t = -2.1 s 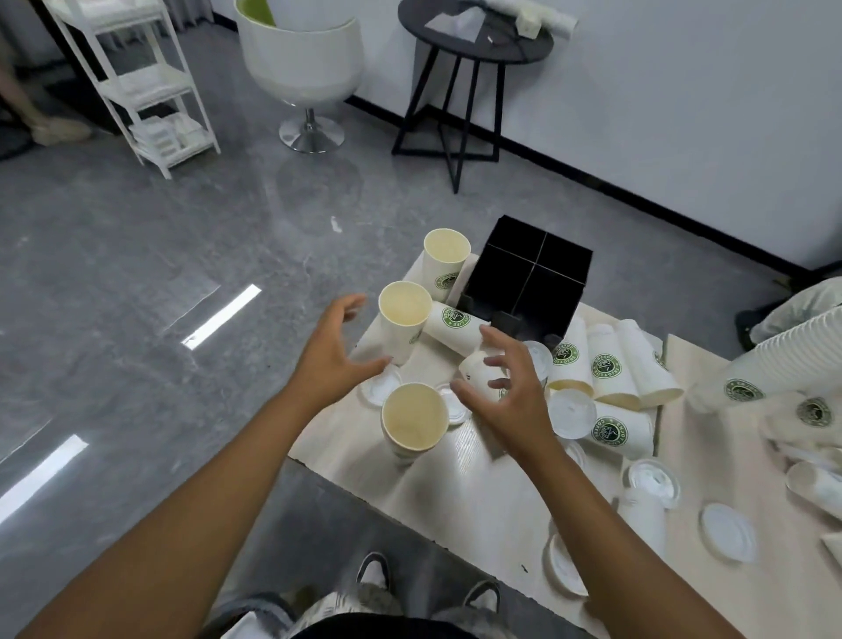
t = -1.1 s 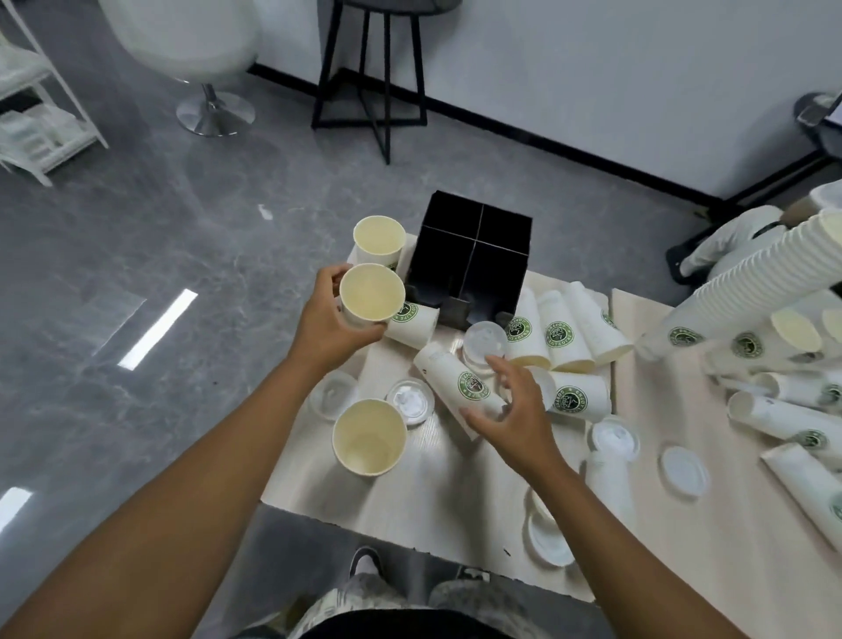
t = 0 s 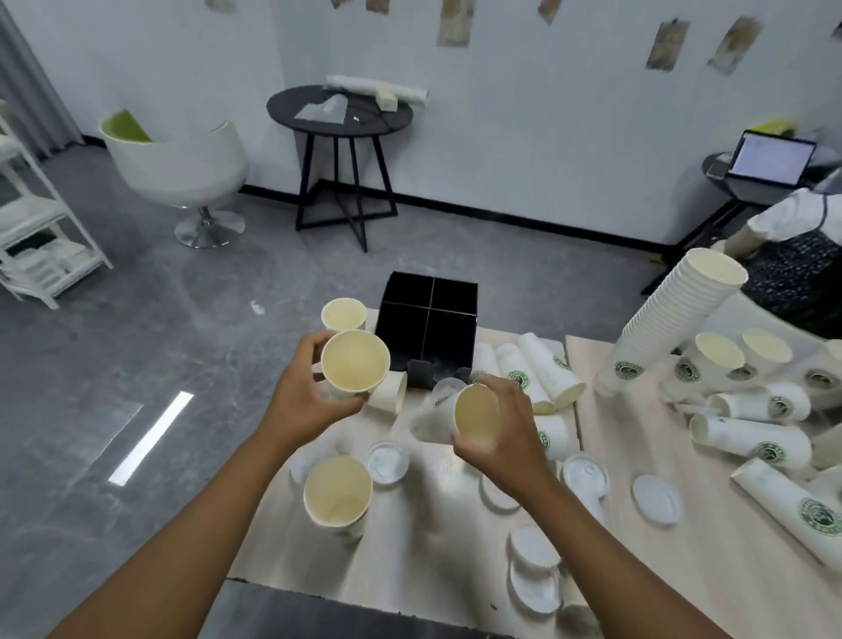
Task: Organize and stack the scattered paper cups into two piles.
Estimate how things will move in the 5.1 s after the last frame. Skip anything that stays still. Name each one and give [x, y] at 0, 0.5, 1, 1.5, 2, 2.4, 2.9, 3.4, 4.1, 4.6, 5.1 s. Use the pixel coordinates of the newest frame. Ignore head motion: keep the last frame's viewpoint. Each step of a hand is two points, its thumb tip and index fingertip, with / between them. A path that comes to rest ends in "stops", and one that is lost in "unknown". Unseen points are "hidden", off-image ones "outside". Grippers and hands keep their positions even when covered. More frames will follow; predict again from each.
white paper cup with green logo: [353, 366] [259, 321] [209, 361] [234, 385] [291, 398] [323, 426] [341, 484] stops
white paper cup with green logo: [457, 415] [351, 405] [319, 483] [329, 504] [319, 529] hidden hidden hidden hidden hidden hidden
white paper cup with green logo: [343, 316] [343, 316] [343, 316] [343, 316] [343, 316] [343, 316] [343, 316] [343, 316] [343, 316] [349, 322] [326, 305]
white paper cup with green logo: [388, 391] [388, 391] [388, 391] [388, 391] [388, 391] [388, 391] [388, 391] [388, 391] [388, 391] [370, 380] [390, 355]
left hand: [370, 402]/[341, 342] [276, 370]/[219, 277] [219, 416]/[132, 318] [246, 440]/[161, 355] [292, 469]/[218, 363] [326, 480]/[267, 392] [324, 479]/[281, 404] [324, 365]/[288, 310] [350, 341]/[330, 295] [357, 343]/[344, 303] [342, 334]/[315, 278]
right hand: [453, 441]/[476, 380] [351, 416]/[378, 304] [317, 486]/[326, 388] [323, 524]/[332, 433] [325, 467]/[342, 354] [329, 471]/[335, 378] [354, 475]/[362, 397] [377, 395]/[391, 333] [387, 403]/[398, 369] [401, 396]/[406, 369] [420, 347]/[414, 338]

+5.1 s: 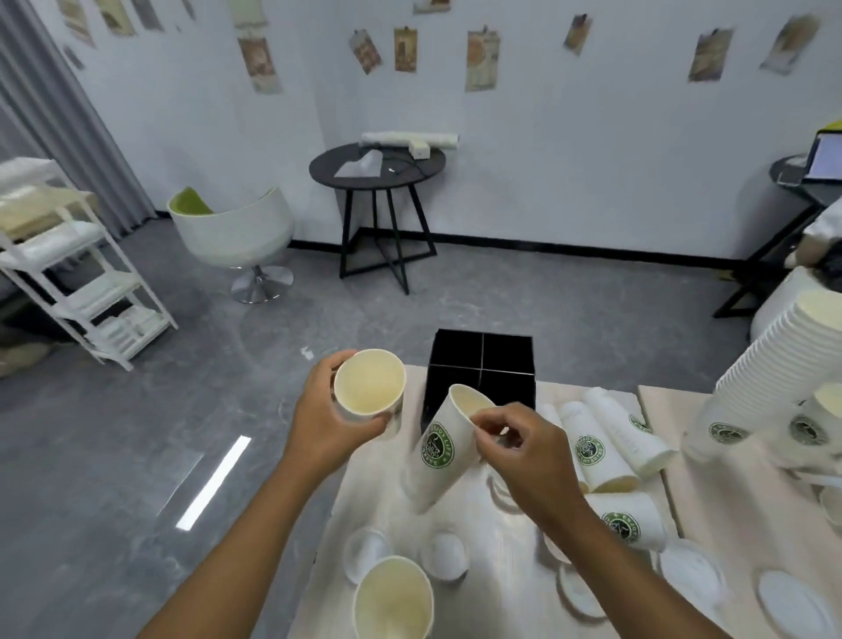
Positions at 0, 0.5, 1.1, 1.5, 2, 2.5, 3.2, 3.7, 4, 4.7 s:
white paper cup with green logo: [371, 389] [227, 447] [209, 556] [240, 540] [358, 593] [396, 611] stops
white paper cup with green logo: [445, 448] [387, 585] [408, 615] outside outside hidden hidden hidden hidden hidden
white paper cup with green logo: [624, 522] [624, 522] [624, 522] [624, 522] [624, 522] [624, 522] [624, 522] [624, 522] [626, 516] [600, 523]
left hand: [389, 421]/[358, 361] [273, 484]/[149, 384] [265, 618]/[59, 516] [287, 615]/[116, 514] outside/[303, 572] outside/[359, 585] [639, 604]/[600, 502] [791, 629]/[770, 550] [679, 548]/[664, 492] [679, 580]/[648, 500]
right hand: [478, 435]/[470, 427] [443, 549]/[436, 542] [426, 592]/[418, 594] outside/[390, 634] [431, 632]/[433, 599] outside/[479, 614] [698, 611]/[723, 572] outside outside outside

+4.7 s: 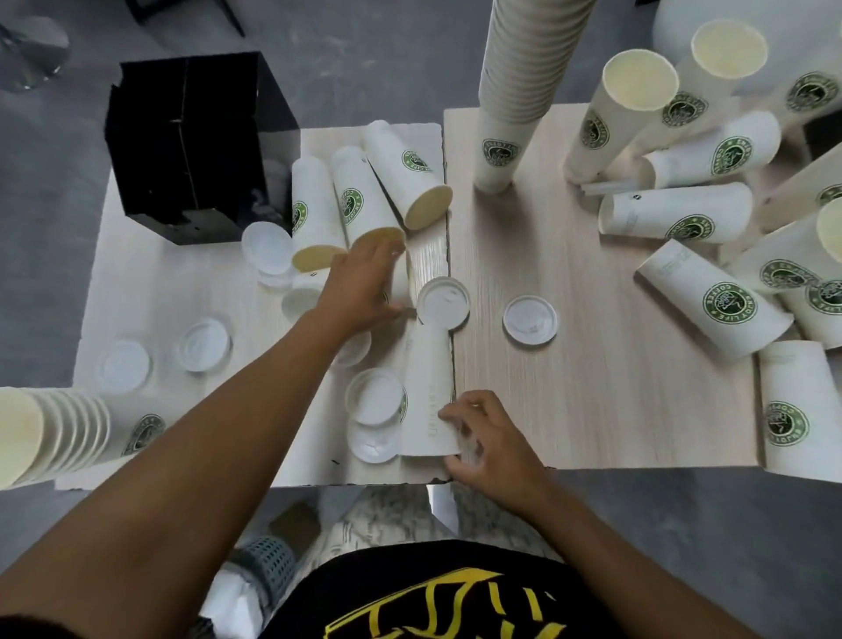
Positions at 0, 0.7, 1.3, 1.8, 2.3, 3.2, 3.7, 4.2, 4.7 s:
white paper cup with green logo: [368, 283] [329, 226] outside outside outside outside hidden hidden hidden
white paper cup with green logo: [429, 393] [441, 365] outside outside outside hidden outside outside outside
left hand: [417, 321]/[401, 250] [358, 271]/[292, 189] unknown
right hand: [448, 458]/[440, 417] [477, 331]/[468, 326] outside unknown

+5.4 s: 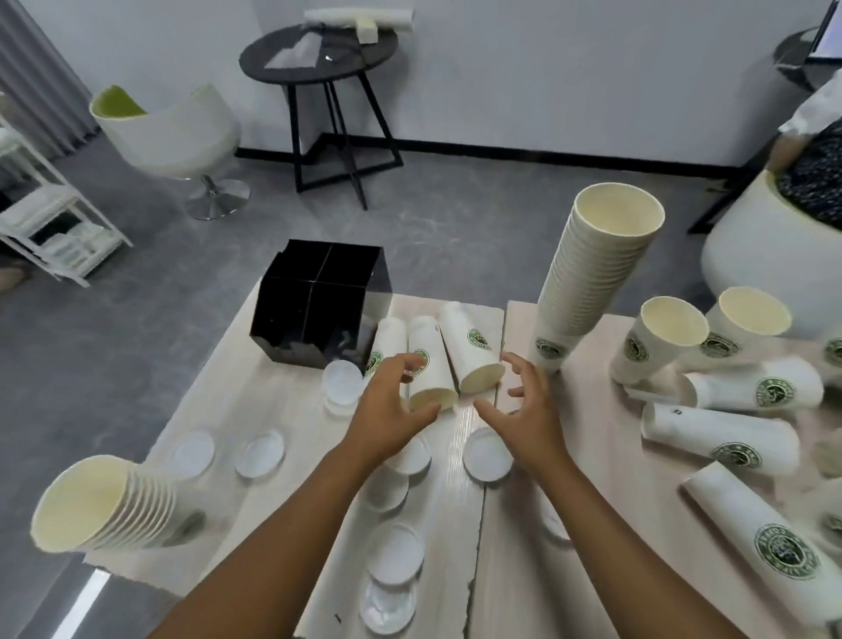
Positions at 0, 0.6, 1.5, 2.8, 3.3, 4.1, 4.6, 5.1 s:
white paper cup with green logo: [429, 362] [430, 361] [426, 367] outside outside outside [35, 452] [78, 498]
white paper cup with green logo: [470, 347] [468, 340] [467, 341] outside outside outside hidden hidden
left hand: [438, 407]/[426, 364] [423, 397]/[428, 384] [417, 395]/[422, 388] outside outside outside outside outside
right hand: [475, 403]/[499, 357] [461, 384]/[487, 345] [457, 379]/[488, 346] outside outside outside outside outside

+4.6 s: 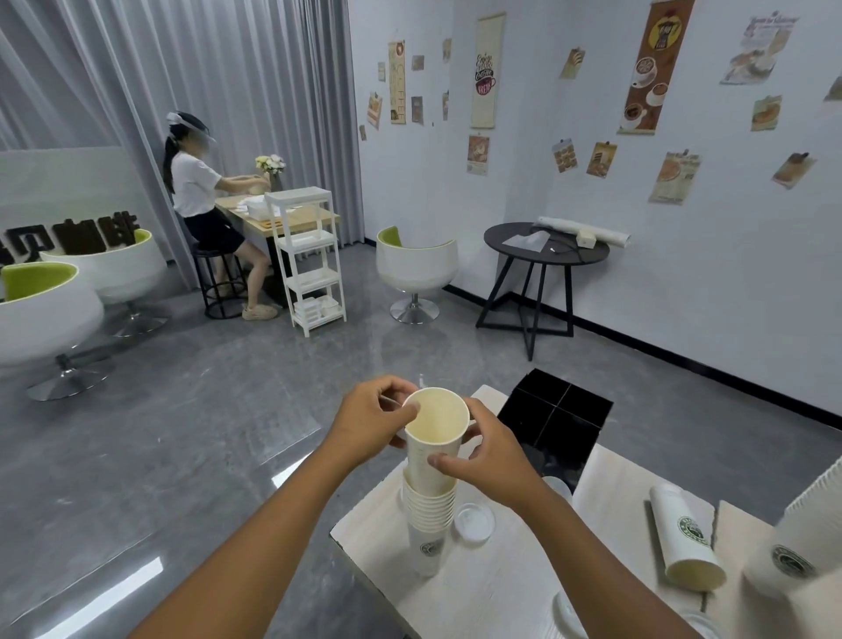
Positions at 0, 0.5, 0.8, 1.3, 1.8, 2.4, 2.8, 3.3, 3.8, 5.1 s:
white paper cup with green logo: [434, 437] [431, 478] stops
white paper cup with green logo: [684, 536] [684, 536] [684, 536] [684, 536] [684, 536] [683, 537] [702, 547] outside outside outside
left hand: [414, 404]/[418, 397] [424, 426]/[421, 406] [468, 438]/[468, 417] [647, 543]/[652, 505] [695, 595]/[718, 547] [659, 560]/[722, 566] [724, 593]/[742, 548] outside outside outside
right hand: [427, 455]/[444, 402] [436, 473]/[455, 412] [481, 482]/[504, 426] [699, 605]/[748, 560] outside/[840, 603] outside/[841, 629] outside outside outside outside

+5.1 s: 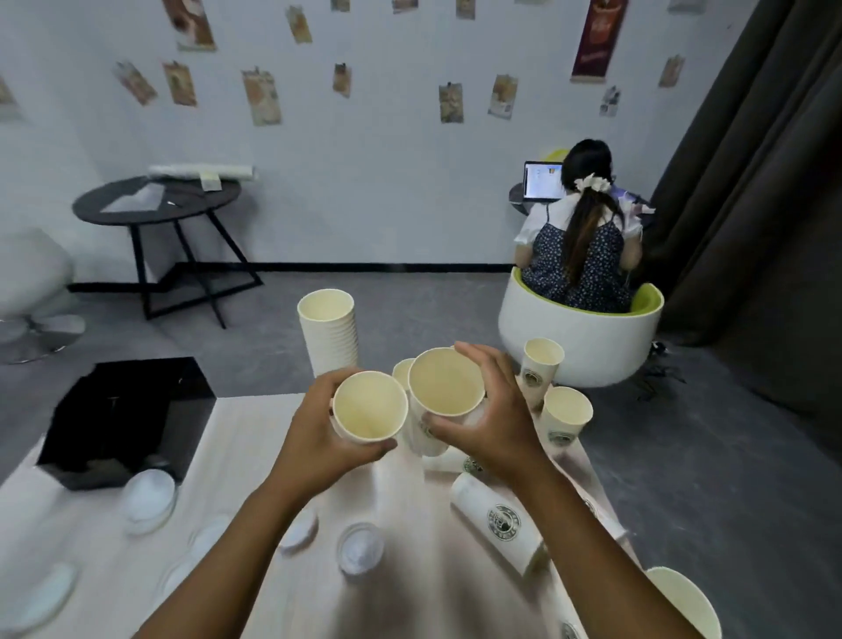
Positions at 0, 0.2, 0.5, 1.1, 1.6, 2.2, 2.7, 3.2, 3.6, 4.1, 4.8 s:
white paper cup with green logo: [368, 410] [257, 407] outside outside outside hidden hidden hidden hidden hidden hidden
white paper cup with green logo: [441, 395] [330, 379] [17, 347] outside outside outside outside hidden hidden hidden hidden
white paper cup with green logo: [682, 603] [682, 603] [682, 603] [682, 603] [682, 603] [682, 603] [682, 603] [682, 603] [682, 603] [682, 603] [660, 612]
left hand: [393, 451]/[366, 379] [272, 452]/[231, 378] outside outside outside outside outside [327, 556]/[320, 488] [516, 591]/[517, 520] [638, 638]/[641, 559] outside/[629, 620]
right hand: [425, 420]/[453, 348] [305, 408]/[336, 319] outside outside outside outside outside [354, 582]/[382, 512] [530, 622]/[572, 558] outside/[726, 608] [643, 631]/[708, 588]

